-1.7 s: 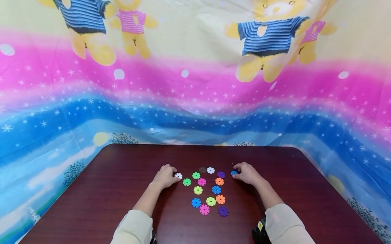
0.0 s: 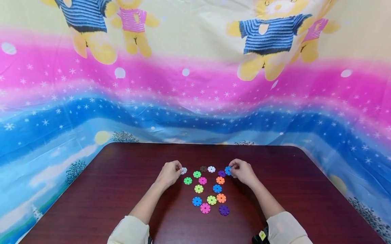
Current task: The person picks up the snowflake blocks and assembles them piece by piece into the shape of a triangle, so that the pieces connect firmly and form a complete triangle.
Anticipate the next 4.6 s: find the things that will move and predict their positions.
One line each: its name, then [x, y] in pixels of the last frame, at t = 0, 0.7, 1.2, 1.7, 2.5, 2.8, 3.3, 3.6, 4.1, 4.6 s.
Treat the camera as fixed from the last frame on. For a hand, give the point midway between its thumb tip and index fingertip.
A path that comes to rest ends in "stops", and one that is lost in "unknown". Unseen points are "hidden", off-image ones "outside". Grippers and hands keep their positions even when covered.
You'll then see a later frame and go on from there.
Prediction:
white snowflake block: [183, 171] [193, 171] [199, 174] [202, 175] [202, 175] [202, 173] [198, 172] [195, 170] [192, 170] [191, 170]
blue snowflake block: [229, 171] [217, 172] [210, 173] [209, 175] [208, 176] [208, 174] [204, 171] [202, 170] [198, 169] [198, 169]
left hand: [183, 171] [193, 173] [198, 175] [202, 177] [203, 176] [203, 176] [200, 174] [197, 174] [194, 173] [193, 173]
right hand: [233, 169] [220, 171] [215, 172] [213, 174] [211, 175] [211, 172] [221, 168] [224, 173] [223, 179] [223, 180]

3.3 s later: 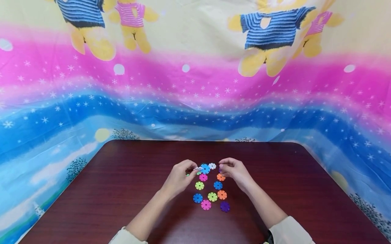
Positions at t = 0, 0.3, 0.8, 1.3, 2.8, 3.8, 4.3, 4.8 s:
orange snowflake block: [221, 177] [221, 177] [220, 177] [222, 177] [213, 170] [210, 170] stops
right hand: [222, 166] [225, 170] [223, 176] [224, 178] [217, 170] [215, 170] [212, 172] [212, 173]

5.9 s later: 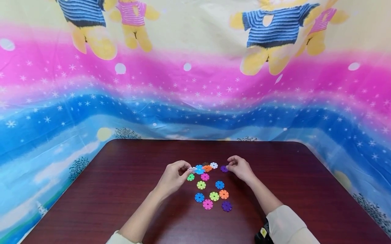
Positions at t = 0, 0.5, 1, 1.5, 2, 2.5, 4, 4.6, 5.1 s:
purple snowflake block: [224, 169] [224, 169] [224, 168] [225, 168] [227, 169] [224, 167] [217, 170] stops
right hand: [230, 164] [228, 166] [226, 169] [228, 169] [231, 167] [229, 167] [221, 169] stops

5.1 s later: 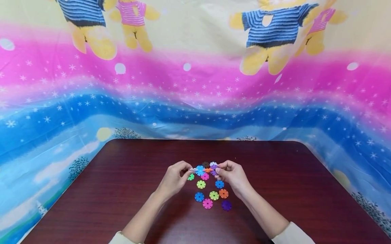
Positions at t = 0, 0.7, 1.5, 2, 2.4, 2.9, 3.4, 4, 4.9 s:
blue snowflake block: [200, 170] [192, 175] [187, 173] [183, 173] [181, 172] [181, 172] [182, 173] [186, 177] [188, 178]
orange snowflake block: [208, 170] [202, 174] [196, 171] [193, 170] [191, 170] [190, 169] [191, 170] [195, 176] [197, 178]
purple snowflake block: [215, 170] [208, 174] [202, 171] [199, 170] [197, 169] [196, 169] [197, 170] [202, 176] [204, 178]
orange snowflake block: [224, 194] [224, 194] [224, 194] [224, 194] [223, 194] [223, 194] [220, 186] [214, 177] [211, 178]
left hand: [195, 173] [204, 176] [200, 174] [197, 174] [195, 172] [194, 172] [196, 173] [199, 178] [201, 180]
right hand: [218, 170] [213, 173] [219, 178] [227, 191] [228, 194] [228, 194] [225, 185] [219, 178] [215, 179]

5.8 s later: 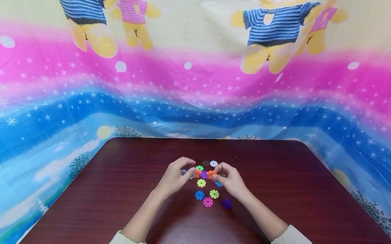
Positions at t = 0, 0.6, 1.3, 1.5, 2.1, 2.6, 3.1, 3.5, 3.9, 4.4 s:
white snowflake block: hidden [195, 142] [202, 140] [197, 140] [187, 140] [185, 140] [190, 141] [196, 144] [202, 148] [204, 151]
blue snowflake block: [185, 173] [199, 148] [202, 147] [198, 148] [188, 146] [186, 146] [190, 148] [196, 151] [202, 155] [204, 156]
orange snowflake block: [197, 174] [202, 155] [202, 156] [198, 155] [188, 154] [186, 154] [190, 155] [195, 158] [201, 161] [204, 163]
purple snowflake block: [204, 174] [205, 163] [203, 163] [199, 163] [188, 161] [187, 161] [190, 163] [195, 164] [201, 168] [204, 170]
orange snowflake block: [211, 174] [208, 170] [204, 171] [199, 170] [189, 169] [187, 169] [190, 171] [195, 173] [201, 176] [204, 177]
purple snowflake block: [227, 203] [227, 203] [227, 203] [227, 203] [227, 203] [226, 203] [227, 202] [220, 186] [216, 180] [213, 179]
left hand: [197, 167] [202, 166] [204, 169] [199, 169] [189, 167] [187, 167] [190, 169] [195, 171] [201, 174] [204, 176]
right hand: [215, 176] [213, 174] [208, 179] [211, 184] [227, 199] [229, 206] [231, 201] [224, 186] [221, 182] [218, 180]

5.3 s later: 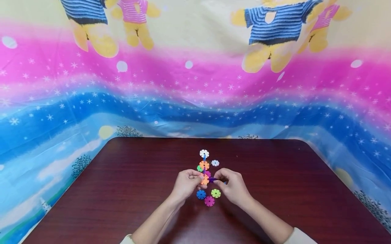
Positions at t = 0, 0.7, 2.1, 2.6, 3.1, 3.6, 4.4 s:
white snowflake block: [204, 154] [205, 157] [195, 158] [189, 154] stops
blue snowflake block: [205, 159] [206, 161] [195, 162] [189, 158] stops
orange snowflake block: [205, 165] [206, 166] [195, 166] [190, 162] stops
orange snowflake block: [205, 180] [206, 176] [193, 175] hidden hidden hidden hidden
purple snowflake block: [212, 180] [213, 176] [204, 175] [199, 172] stops
blue snowflake block: [221, 182] [221, 182] [221, 182] [221, 182] [220, 181] [223, 182] [217, 172]
left hand: [206, 177] [206, 171] [204, 174] [199, 172] stops
right hand: [216, 182] [216, 177] [214, 174] [220, 175] [220, 181] [223, 182] [222, 172]

